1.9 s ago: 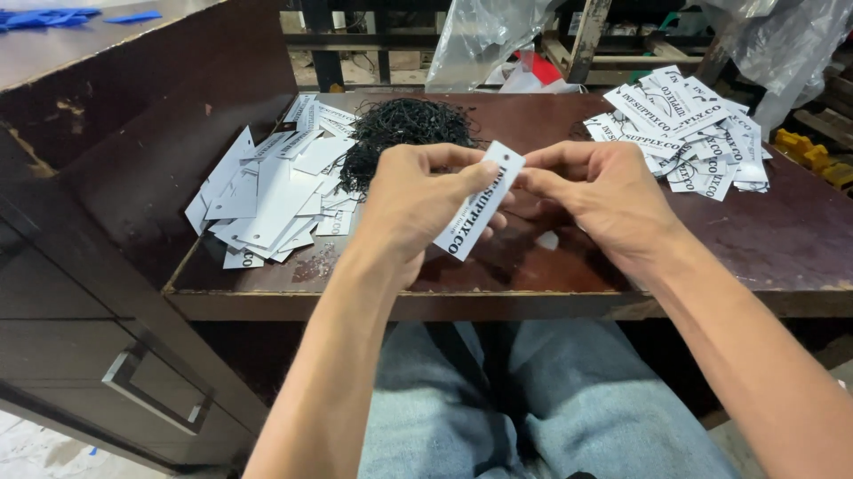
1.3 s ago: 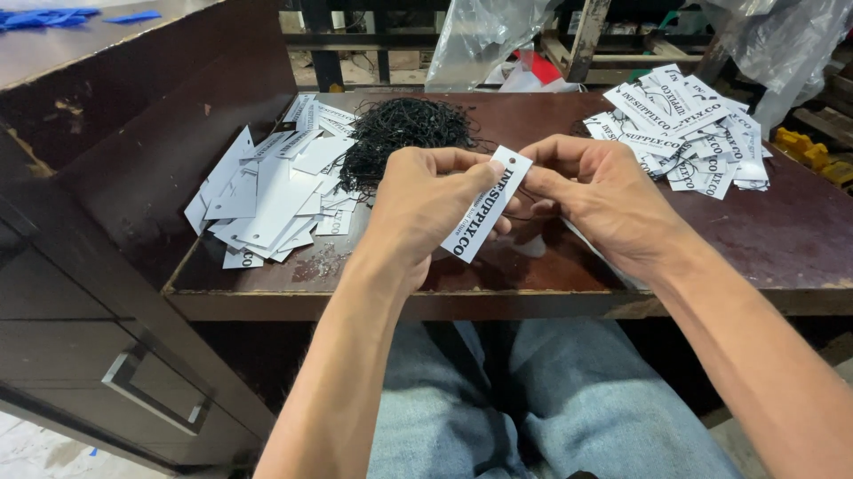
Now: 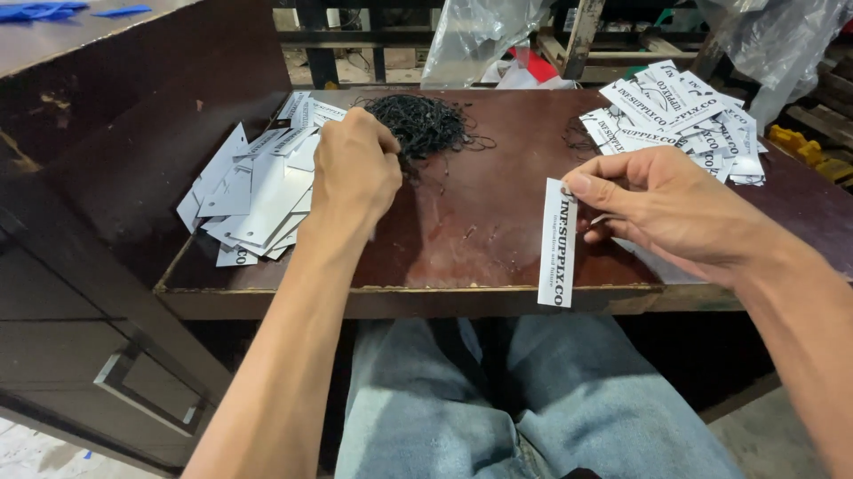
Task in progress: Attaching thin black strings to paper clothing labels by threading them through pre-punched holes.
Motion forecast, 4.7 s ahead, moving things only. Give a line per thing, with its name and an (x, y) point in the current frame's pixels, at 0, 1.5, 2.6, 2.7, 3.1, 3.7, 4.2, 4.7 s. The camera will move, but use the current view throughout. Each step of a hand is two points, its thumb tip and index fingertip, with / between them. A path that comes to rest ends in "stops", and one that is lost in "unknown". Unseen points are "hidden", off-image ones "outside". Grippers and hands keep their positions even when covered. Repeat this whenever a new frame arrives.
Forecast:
white printed clothing label: (557, 243) (433, 223) (468, 174) (472, 170) (598, 109) (612, 130) (609, 130) (604, 129)
thin black string: hidden (493, 190) (487, 216) (489, 216) (598, 167) hidden hidden hidden
left hand: (376, 156)/(394, 153) (416, 181)/(415, 181) (429, 147)/(426, 151) (436, 143)/(431, 147) (435, 174)/(444, 187) (433, 191)/(446, 211) (376, 177)/(390, 164) (271, 209)/(268, 183)
right hand: (565, 186)/(547, 212) (565, 197)/(544, 191) (531, 197)/(514, 188) (519, 201)/(504, 196) (627, 144)/(627, 136) (639, 124)/(654, 123) (559, 153)/(562, 152) (451, 190)/(436, 182)

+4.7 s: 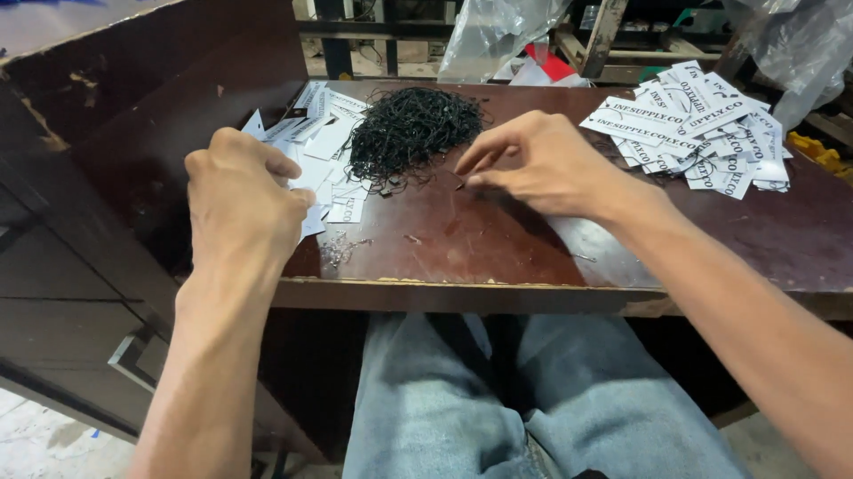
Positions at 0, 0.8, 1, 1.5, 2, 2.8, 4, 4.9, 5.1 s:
left hand: (292, 197)/(289, 171) (433, 144)/(460, 154) (478, 161)/(462, 159) (454, 173)/(441, 160) (469, 208)/(470, 211) (435, 171)/(424, 188) (455, 241)/(462, 252) (446, 208)/(457, 220) (458, 207)/(464, 215)
right hand: (473, 184)/(458, 176) (485, 169)/(475, 194) (489, 210)/(494, 241) (520, 238)/(511, 263) (545, 220)/(530, 187) (468, 142)/(466, 137) (516, 194)/(507, 160) (525, 152)/(521, 164) (532, 150)/(524, 158)

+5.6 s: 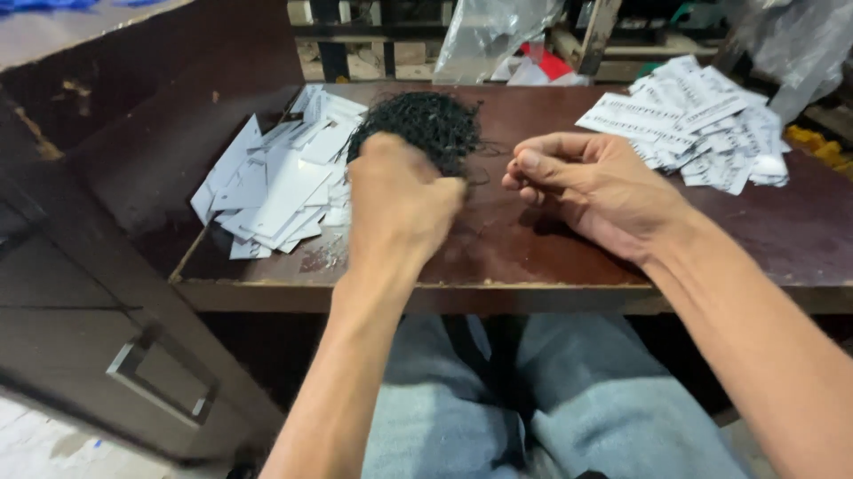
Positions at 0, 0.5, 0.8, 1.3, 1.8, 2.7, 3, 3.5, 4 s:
thin black string: hidden hidden hidden hidden hidden (459, 170) (506, 166) (512, 191) (513, 194)
left hand: (438, 197)/(448, 195) (423, 182)/(433, 183) (424, 174)/(434, 169) (429, 206)/(422, 204) (403, 211)/(410, 221) (373, 204)/(396, 211) (388, 188)/(389, 199) (316, 218)/(278, 187) (277, 201)/(283, 192)
right hand: (522, 158)/(517, 157) (523, 154)/(518, 150) (528, 150)/(519, 147) (518, 164)/(508, 162) (428, 194)/(417, 187) (460, 163)/(451, 155) (526, 117)/(528, 108) (528, 156)/(521, 146) (520, 155)/(520, 156)

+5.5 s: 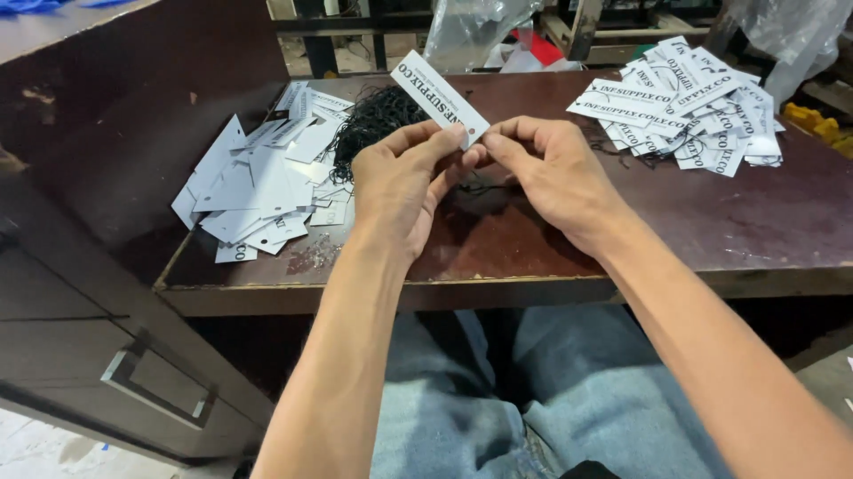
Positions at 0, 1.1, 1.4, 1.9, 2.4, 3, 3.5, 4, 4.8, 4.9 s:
white printed clothing label: (440, 98) (444, 111) (444, 113) (450, 107) (444, 114) (398, 96) (390, 103) (415, 111) (488, 149) (489, 154)
thin black string: (485, 184) (485, 187) (482, 188) (487, 187) (489, 181) (466, 134) (489, 121) (507, 124) (492, 189) (489, 193)
left hand: (469, 129)/(456, 128) (476, 136)/(460, 137) (478, 145)/(463, 148) (465, 157)/(461, 138) (460, 152)/(439, 129) (400, 134)/(388, 112) (390, 135)/(376, 120) (399, 140)/(400, 124) (452, 158)/(469, 149) (452, 153)/(463, 136)
right hand: (475, 137)/(461, 147) (472, 135)/(456, 147) (462, 147)/(467, 161) (482, 139)/(479, 152) (476, 138)/(470, 132) (508, 120)/(505, 118) (545, 100)/(545, 105) (594, 107)/(593, 113) (532, 137)/(529, 139) (541, 161)/(537, 160)

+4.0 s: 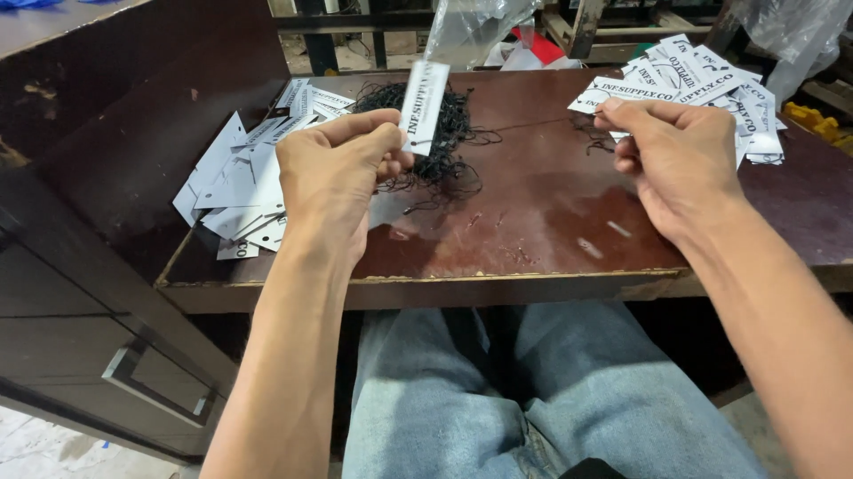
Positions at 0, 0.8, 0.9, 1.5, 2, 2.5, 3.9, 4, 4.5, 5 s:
white printed clothing label: (424, 108) (495, 146) (497, 152) (701, 49) (688, 69) stops
thin black string: (513, 122) (497, 187) (494, 191) hidden hidden hidden hidden hidden hidden hidden
left hand: (405, 138)/(406, 122) (458, 156)/(476, 146) (458, 151)/(469, 134) (333, 140)/(349, 140) (326, 142)/(344, 144) (313, 139)/(331, 140) (417, 155)/(420, 138) (414, 144)/(415, 132) (383, 131)/(398, 133) (434, 147)/(442, 146)
right hand: (599, 106)/(598, 112) (538, 136)/(534, 137) (546, 159)/(542, 158) (719, 57)/(721, 66) (688, 78)/(704, 89) (432, 203)/(429, 195) (519, 102)/(508, 112) (531, 99)/(522, 107) (550, 107)/(545, 113) (542, 113)/(540, 119)

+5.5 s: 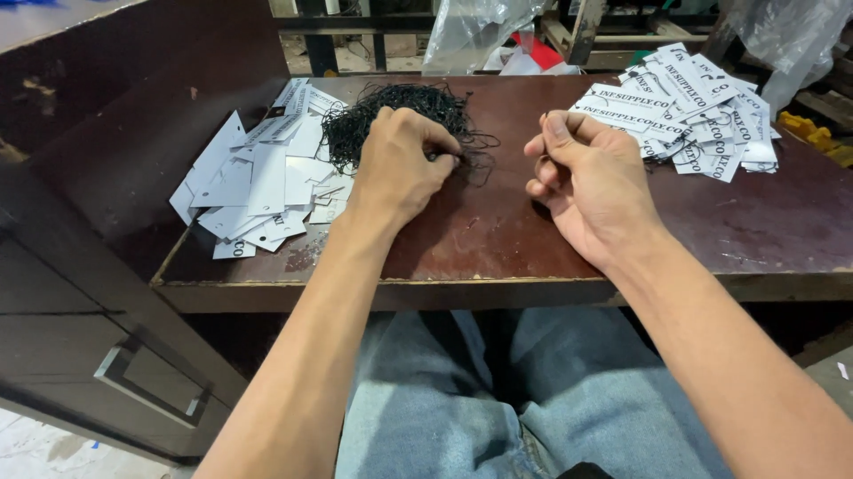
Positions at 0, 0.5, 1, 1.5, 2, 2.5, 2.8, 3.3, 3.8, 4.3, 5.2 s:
thin black string: hidden (489, 127) (501, 127) (480, 149) (461, 169) (497, 154) (504, 135) (518, 123) (523, 121) (535, 158) (521, 201)
left hand: (447, 157)/(460, 156) (415, 127)/(417, 119) (367, 134)/(384, 131) (435, 156)/(447, 155) (418, 128)/(425, 123) (376, 121)/(381, 117) (379, 131)/(379, 115) (429, 142)/(429, 139) (375, 125)/(382, 126) (410, 119)/(403, 119) (320, 137)/(318, 91)
right hand: (543, 119)/(540, 127) (567, 101)/(555, 97) (587, 97)/(577, 103) (514, 150)/(512, 144) (481, 173)/(481, 177) (511, 135)/(503, 155) (529, 113)/(521, 139) (539, 97)/(538, 119) (552, 101)/(548, 120) (553, 103)/(546, 121) (557, 177)/(545, 179)

